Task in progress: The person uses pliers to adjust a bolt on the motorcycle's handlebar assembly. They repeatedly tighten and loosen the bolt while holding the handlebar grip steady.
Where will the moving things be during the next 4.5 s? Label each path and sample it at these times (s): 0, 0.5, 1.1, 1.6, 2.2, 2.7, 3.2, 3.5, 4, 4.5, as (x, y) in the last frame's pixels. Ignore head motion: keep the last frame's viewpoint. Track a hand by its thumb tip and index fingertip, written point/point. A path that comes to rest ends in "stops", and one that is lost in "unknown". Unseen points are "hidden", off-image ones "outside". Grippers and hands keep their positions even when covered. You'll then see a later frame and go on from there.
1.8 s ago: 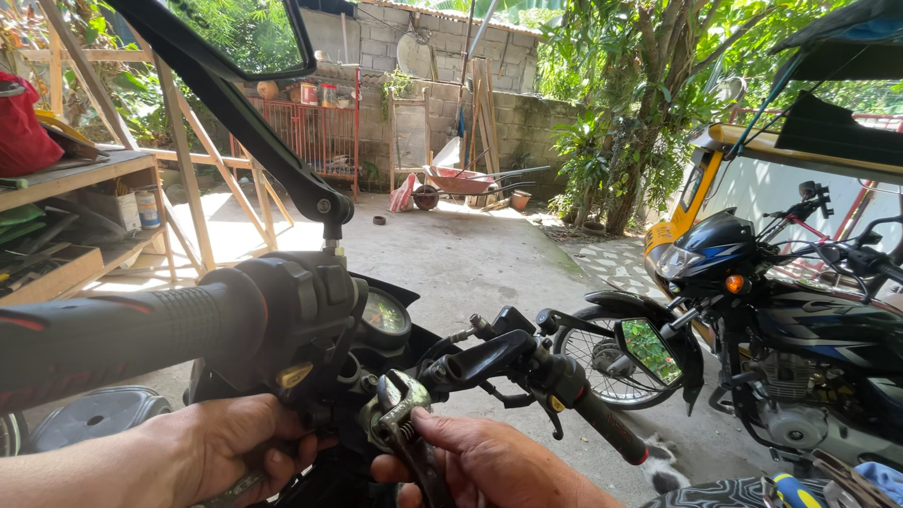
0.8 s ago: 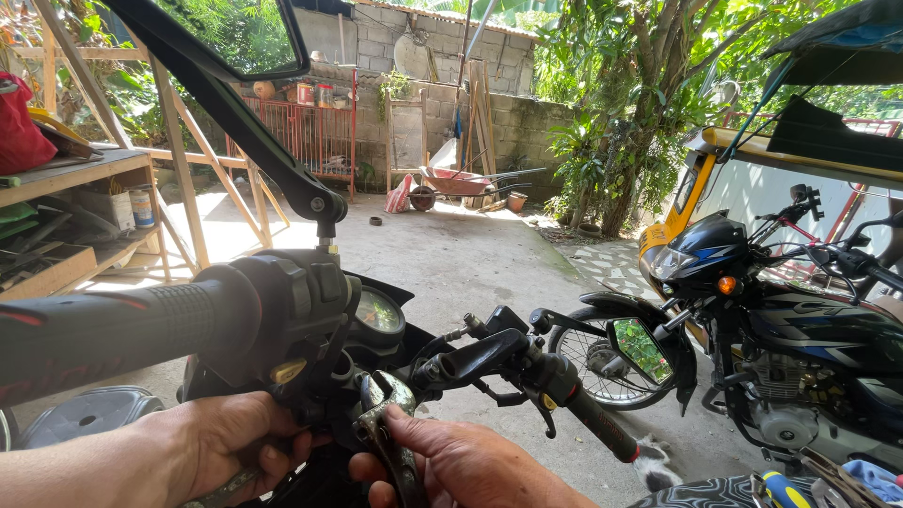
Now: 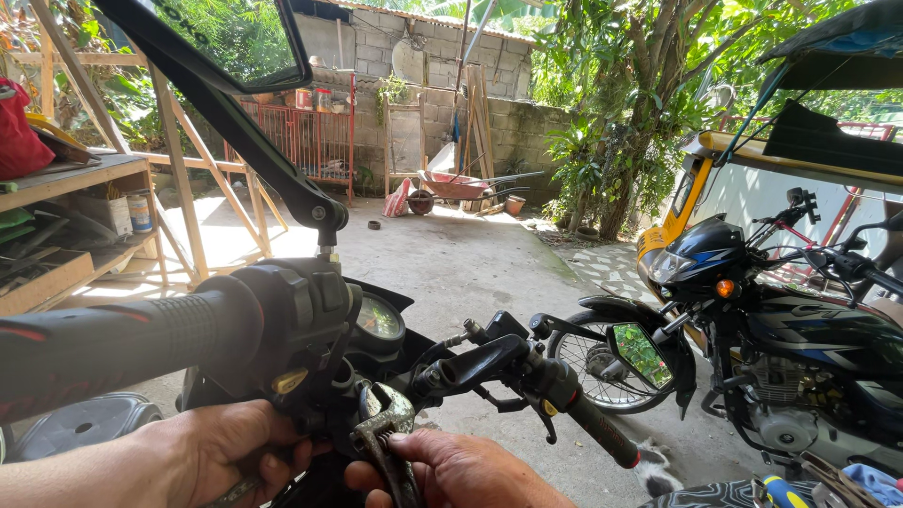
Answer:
adjustable wrench: (385, 452) (382, 450) (378, 452) (381, 451) (380, 448) (372, 448) (370, 450) (372, 447) (386, 446) (414, 438)
left hand: (280, 418)/(300, 434) (293, 413)/(300, 441) (306, 427)/(303, 437) (303, 434)/(308, 436) (285, 418)/(300, 447) (275, 413)/(288, 432) (313, 421)/(313, 433) (311, 423)/(311, 433) (313, 427)/(308, 436) (320, 436)/(318, 442)
right hand: (401, 436)/(372, 446) (385, 414)/(356, 444) (379, 425)/(354, 450) (381, 419)/(363, 447) (379, 410)/(359, 441) (370, 412)/(362, 435) (374, 417)/(349, 439) (375, 425)/(364, 436) (394, 423)/(384, 443) (412, 411)/(395, 430)

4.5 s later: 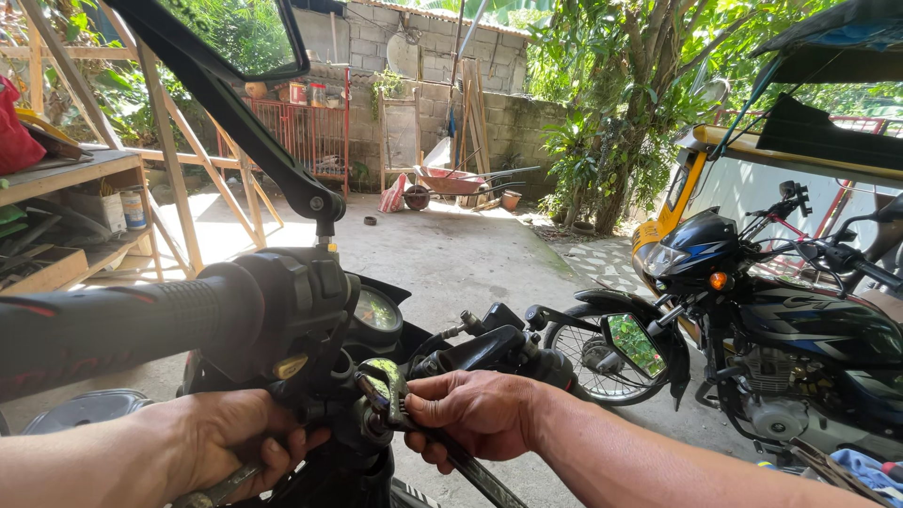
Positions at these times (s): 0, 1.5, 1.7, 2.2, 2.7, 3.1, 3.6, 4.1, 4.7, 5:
adjustable wrench: (409, 421) (368, 432) (368, 433) (370, 432) (420, 415) (422, 405) (391, 433) (383, 431) (385, 429) (413, 413)
left hand: (317, 421)/(316, 427) (290, 406)/(293, 418) (295, 407)/(297, 422) (313, 411)/(308, 420) (325, 402)/(312, 427) (313, 416)/(304, 426) (309, 400)/(306, 419) (310, 403)/(298, 421) (311, 407)/(304, 426) (306, 419)/(303, 424)
right hand: (407, 395)/(391, 413) (377, 407)/(347, 430) (379, 411)/(362, 427) (377, 411)/(366, 424) (415, 391)/(395, 405) (415, 383)/(386, 387) (406, 410)/(394, 428) (398, 413)/(383, 432) (398, 407)/(386, 431) (406, 394)/(388, 406)

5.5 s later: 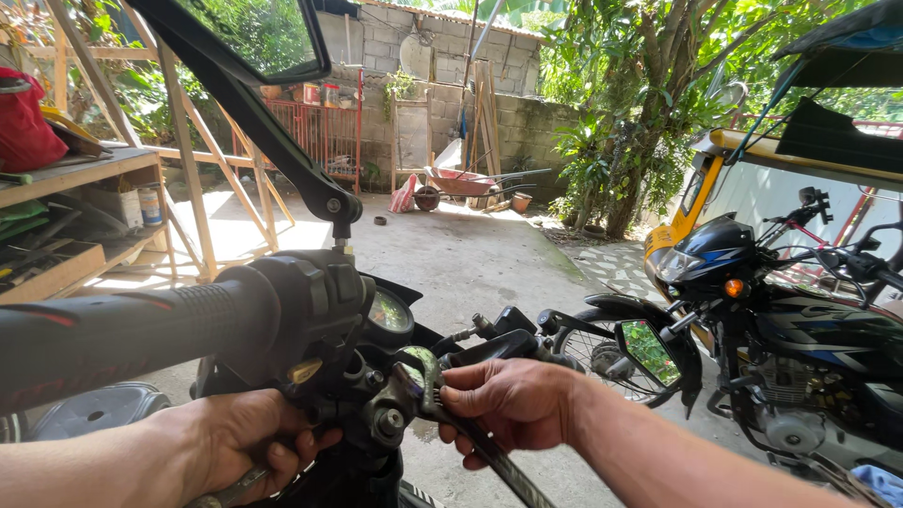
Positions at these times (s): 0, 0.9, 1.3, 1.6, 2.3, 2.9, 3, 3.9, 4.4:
adjustable wrench: (443, 413) (389, 437) (388, 438) (395, 441) (394, 442) (437, 413) (441, 414) (401, 428) (410, 428)
slim metal spanner: (246, 481) (265, 484) (263, 486) (262, 482) (251, 487) (245, 488) (246, 485) (259, 481) (264, 484)
left hand: (322, 427)/(321, 428) (324, 418)/(324, 423) (330, 410)/(324, 429) (322, 415)/(318, 427) (327, 413)/(315, 432) (334, 407)/(321, 424) (335, 413)/(323, 429) (334, 410)/(334, 426) (321, 408)/(315, 423)
right hand: (442, 390)/(430, 403) (400, 412)/(383, 429) (406, 418)/(388, 440) (412, 426)/(398, 445) (406, 425)/(392, 444) (426, 390)/(401, 390) (431, 391)/(405, 391) (387, 432)/(387, 457) (396, 435)/(389, 440)

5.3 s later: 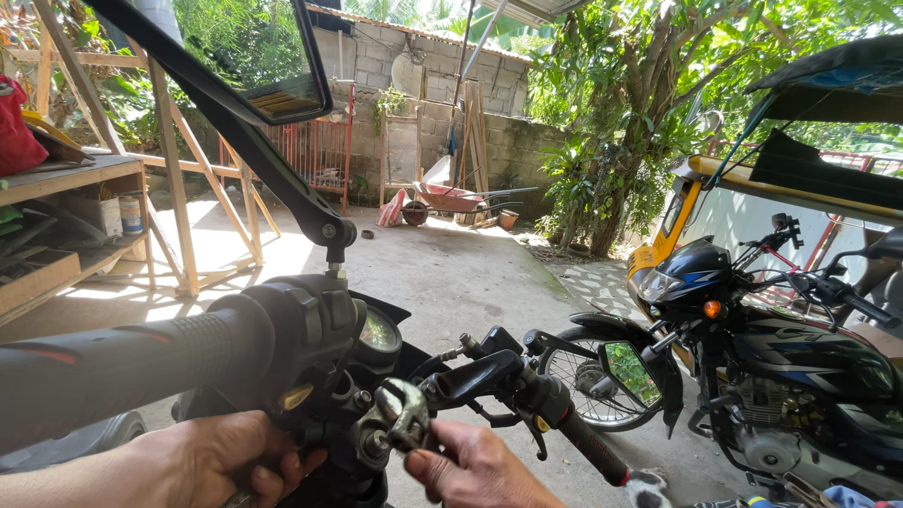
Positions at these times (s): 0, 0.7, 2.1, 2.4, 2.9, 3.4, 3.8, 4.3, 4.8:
adjustable wrench: (416, 440) (403, 456) (387, 449) (391, 452) (404, 424) (405, 459) (403, 453) (401, 440) (426, 423)
slim metal spanner: (237, 500) (239, 498) outside outside outside outside outside outside outside
left hand: (294, 443)/(293, 446) (278, 422)/(292, 427) (278, 433)/(286, 450) (300, 436)/(302, 452) (306, 447)/(303, 461) (298, 434)/(285, 454) (264, 428)/(282, 435) (306, 443)/(298, 455) (302, 446)/(299, 449)
right hand: (402, 451)/(397, 462) (392, 465)/(391, 477) (376, 459)/(396, 490) (374, 466)/(382, 484) (412, 443)/(398, 394) (397, 475)/(394, 486) (394, 472)/(394, 486) (395, 452)/(384, 411) (428, 451)/(413, 422)

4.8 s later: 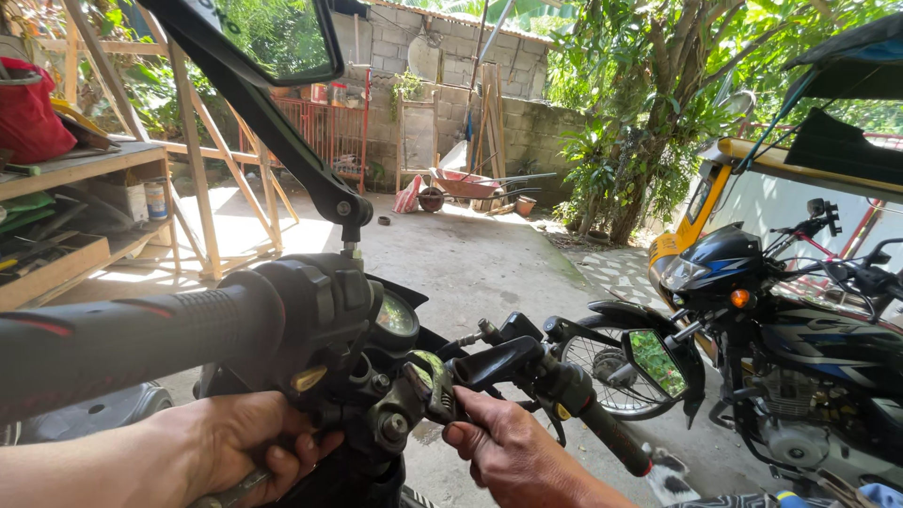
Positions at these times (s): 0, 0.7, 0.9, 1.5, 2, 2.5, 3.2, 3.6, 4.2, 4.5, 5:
adjustable wrench: (446, 406) (421, 439) (425, 433) (415, 434) (429, 401) (440, 445) (424, 443) (423, 438) (428, 418) (434, 395) (439, 436)
right hand: (448, 434)/(433, 405) (411, 455)/(412, 467) (418, 450)/(416, 456) (400, 456)/(395, 452) (434, 417)/(426, 367) (426, 466)/(434, 483) (404, 464)/(409, 471) (404, 461)/(409, 468) (430, 447)/(428, 424) (440, 413)/(428, 365) (424, 460)/(424, 466)

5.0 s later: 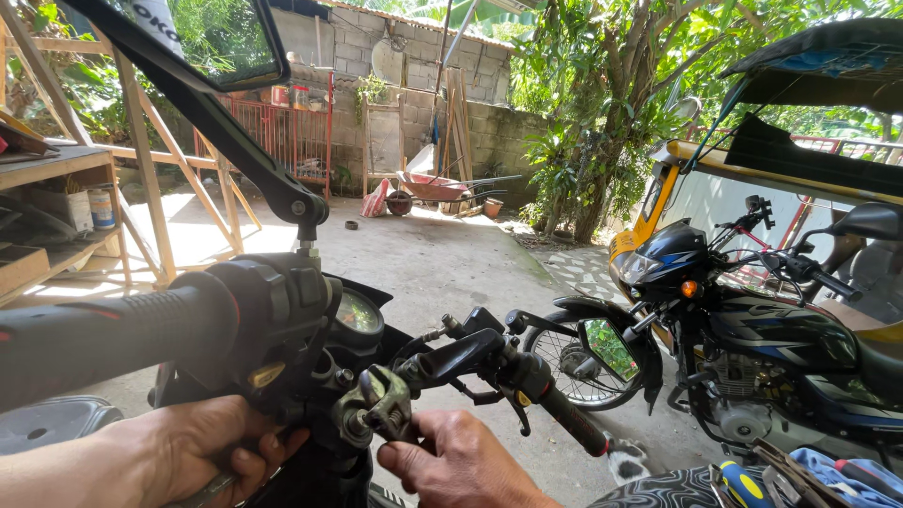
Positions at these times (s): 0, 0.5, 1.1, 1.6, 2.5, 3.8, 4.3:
adjustable wrench: (397, 428) (382, 431) (385, 413) (406, 405) (383, 431) (402, 409) (387, 424)
left hand: (293, 414)/(285, 427) (299, 410)/(287, 430) (279, 426)/(279, 431) (274, 436)/(280, 439) (279, 428)/(278, 433) (278, 434)/(277, 439) (271, 429)/(275, 437)
right hand: (382, 452)/(383, 458) (361, 456)/(384, 469) (388, 435)/(378, 412) (401, 438)/(398, 421) (366, 458)/(380, 462) (397, 440)/(405, 440) (374, 458)/(391, 467)

